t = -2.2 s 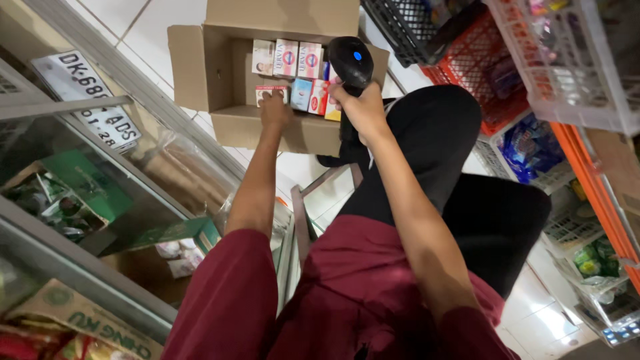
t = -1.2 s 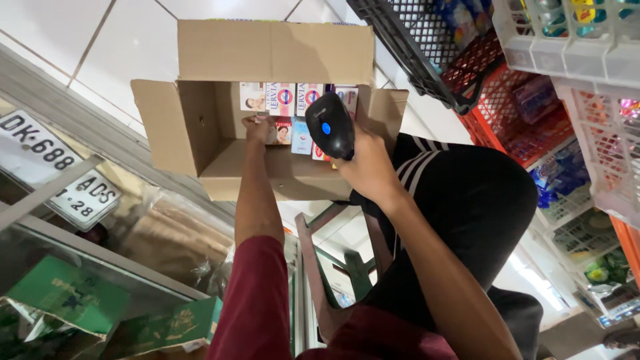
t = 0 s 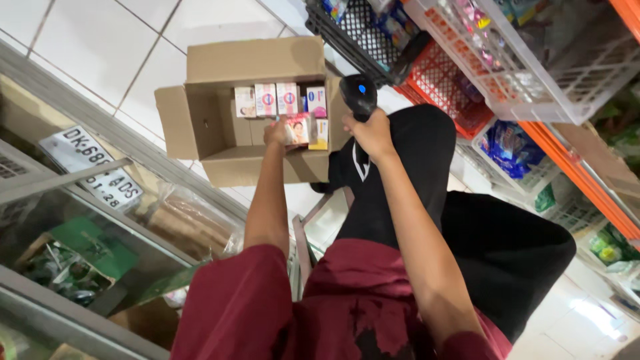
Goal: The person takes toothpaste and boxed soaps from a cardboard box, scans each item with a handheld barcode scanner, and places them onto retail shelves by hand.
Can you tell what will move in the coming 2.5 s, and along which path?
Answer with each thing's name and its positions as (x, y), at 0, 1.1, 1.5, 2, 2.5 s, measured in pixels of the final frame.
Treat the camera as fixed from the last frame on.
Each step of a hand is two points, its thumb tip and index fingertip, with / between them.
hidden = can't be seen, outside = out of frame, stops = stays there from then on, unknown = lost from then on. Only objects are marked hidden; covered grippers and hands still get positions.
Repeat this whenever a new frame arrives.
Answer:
black handheld barcode scanner: (359, 99) (426, 99) (531, 146) (528, 176) (535, 186)
red and white GIV soap box: (294, 129) (353, 105) (461, 129) (461, 128) (475, 124)
left hand: (287, 113)/(288, 122) (349, 111)/(341, 93) (448, 144)/(441, 104) (478, 152)/(468, 110) (481, 158)/(471, 107)
right hand: (345, 117)/(348, 119) (407, 110)/(407, 104) (501, 155)/(503, 149) (506, 195)/(519, 175) (542, 214)/(553, 183)

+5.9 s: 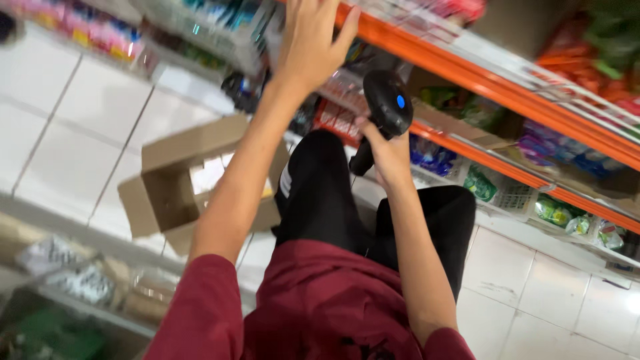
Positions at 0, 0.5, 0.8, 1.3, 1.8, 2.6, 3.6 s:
black handheld barcode scanner: (385, 108) (238, 132) (231, 138) (240, 138) (236, 140) (265, 134) (331, 185)
red and white GIV soap box: (217, 210) (217, 210) (152, 170) (153, 165) (145, 160) (143, 154) (282, 164)
left hand: (358, 19)/(343, 4) (209, 165)/(202, 160) (224, 183)/(210, 176) (214, 184)/(206, 178) (210, 185)/(209, 172) (214, 179)/(213, 179) (305, 163)/(294, 109)
right hand: (359, 122)/(365, 117) (226, 153)/(234, 140) (218, 157)/(226, 150) (227, 155)/(234, 154) (224, 157)/(230, 152) (251, 147)/(255, 147) (343, 206)/(338, 173)

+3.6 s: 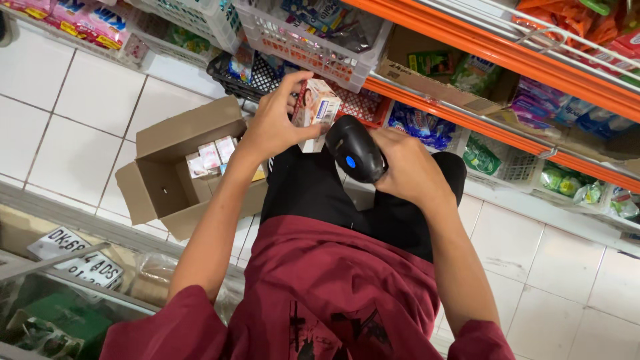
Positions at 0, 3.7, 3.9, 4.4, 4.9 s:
black handheld barcode scanner: (356, 149) (310, 96) (250, 109) (231, 122) (230, 129)
open cardboard box: (192, 168) (192, 168) (192, 168) (192, 168) (181, 150)
right hand: (370, 170)/(363, 135) (290, 117)/(289, 112) (235, 130)/(236, 121) (219, 142)/(221, 133) (219, 146)/(221, 137)

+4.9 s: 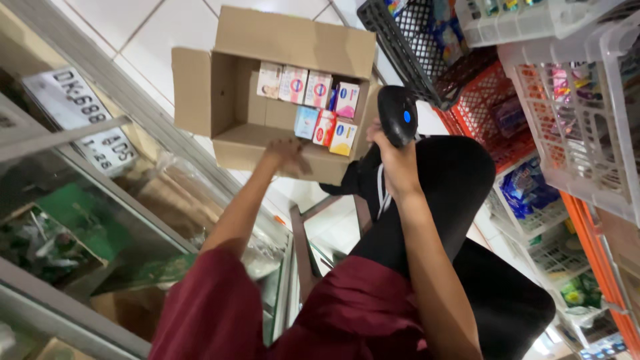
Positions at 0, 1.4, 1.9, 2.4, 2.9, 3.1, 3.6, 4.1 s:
black handheld barcode scanner: (397, 118) (377, 104) (363, 107) (362, 131) (428, 105) (543, 81) outside outside
open cardboard box: (286, 98) (303, 138) stops
cream soap box with a woman's face: (269, 80) (269, 80) (275, 147) (289, 183) (349, 94) (429, 58) (496, 42) (505, 61)
left hand: (301, 169)/(298, 147) (299, 146)/(294, 146) (289, 140)/(288, 144) (293, 171)/(278, 178) (356, 102)/(360, 91) (484, 80)/(457, 36) (555, 52)/(587, 54) (532, 122)/(613, 21)
right hand: (375, 133)/(377, 121) (356, 123)/(357, 114) (347, 132)/(352, 129) (349, 151)/(352, 144) (405, 120)/(402, 120) (506, 99)/(498, 95) (612, 194)/(639, 161) (632, 230)/outside

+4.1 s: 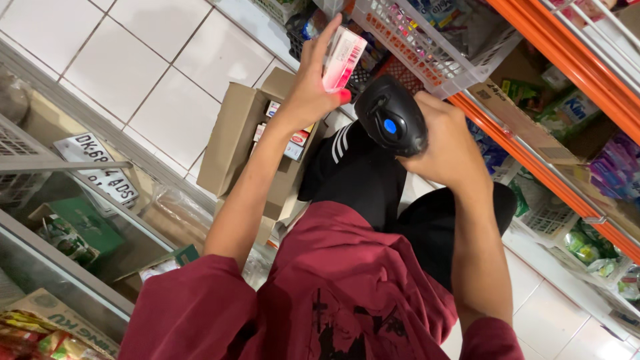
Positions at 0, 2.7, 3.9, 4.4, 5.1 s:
black handheld barcode scanner: (390, 117) (518, 91) (543, 95) (519, 89) (471, 96)
cream soap box with a woman's face: (342, 60) (460, 75) outside outside outside
right hand: (397, 148)/(403, 122) (477, 88)/(503, 74) (503, 92)/(516, 81) (483, 91)/(493, 82) (438, 99)/(446, 94)

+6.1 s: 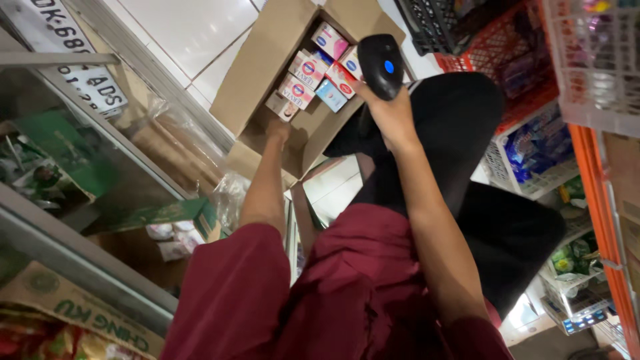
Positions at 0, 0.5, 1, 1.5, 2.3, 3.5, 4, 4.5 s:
black handheld barcode scanner: (381, 68) (354, 87) (314, 98) (304, 110) (387, 88) (566, 186) (580, 178) (596, 144)
cream soap box with a woman's face: (281, 106) (281, 106) (278, 98) (279, 110) (340, 104) (559, 124) (556, 126) (606, 126)
left hand: (290, 121)/(286, 121) (297, 97)/(290, 100) (293, 101)/(286, 104) (285, 106)/(282, 118) (339, 104)/(336, 65) (518, 141)/(530, 77) (510, 137)/(521, 65) (552, 122)/(581, 52)
right hand: (356, 87)/(361, 81) (332, 104)/(340, 97) (312, 116)/(321, 101) (321, 117)/(316, 108) (357, 114)/(365, 101) (560, 210)/(577, 179) (556, 204)/(581, 174) (554, 147)/(558, 137)

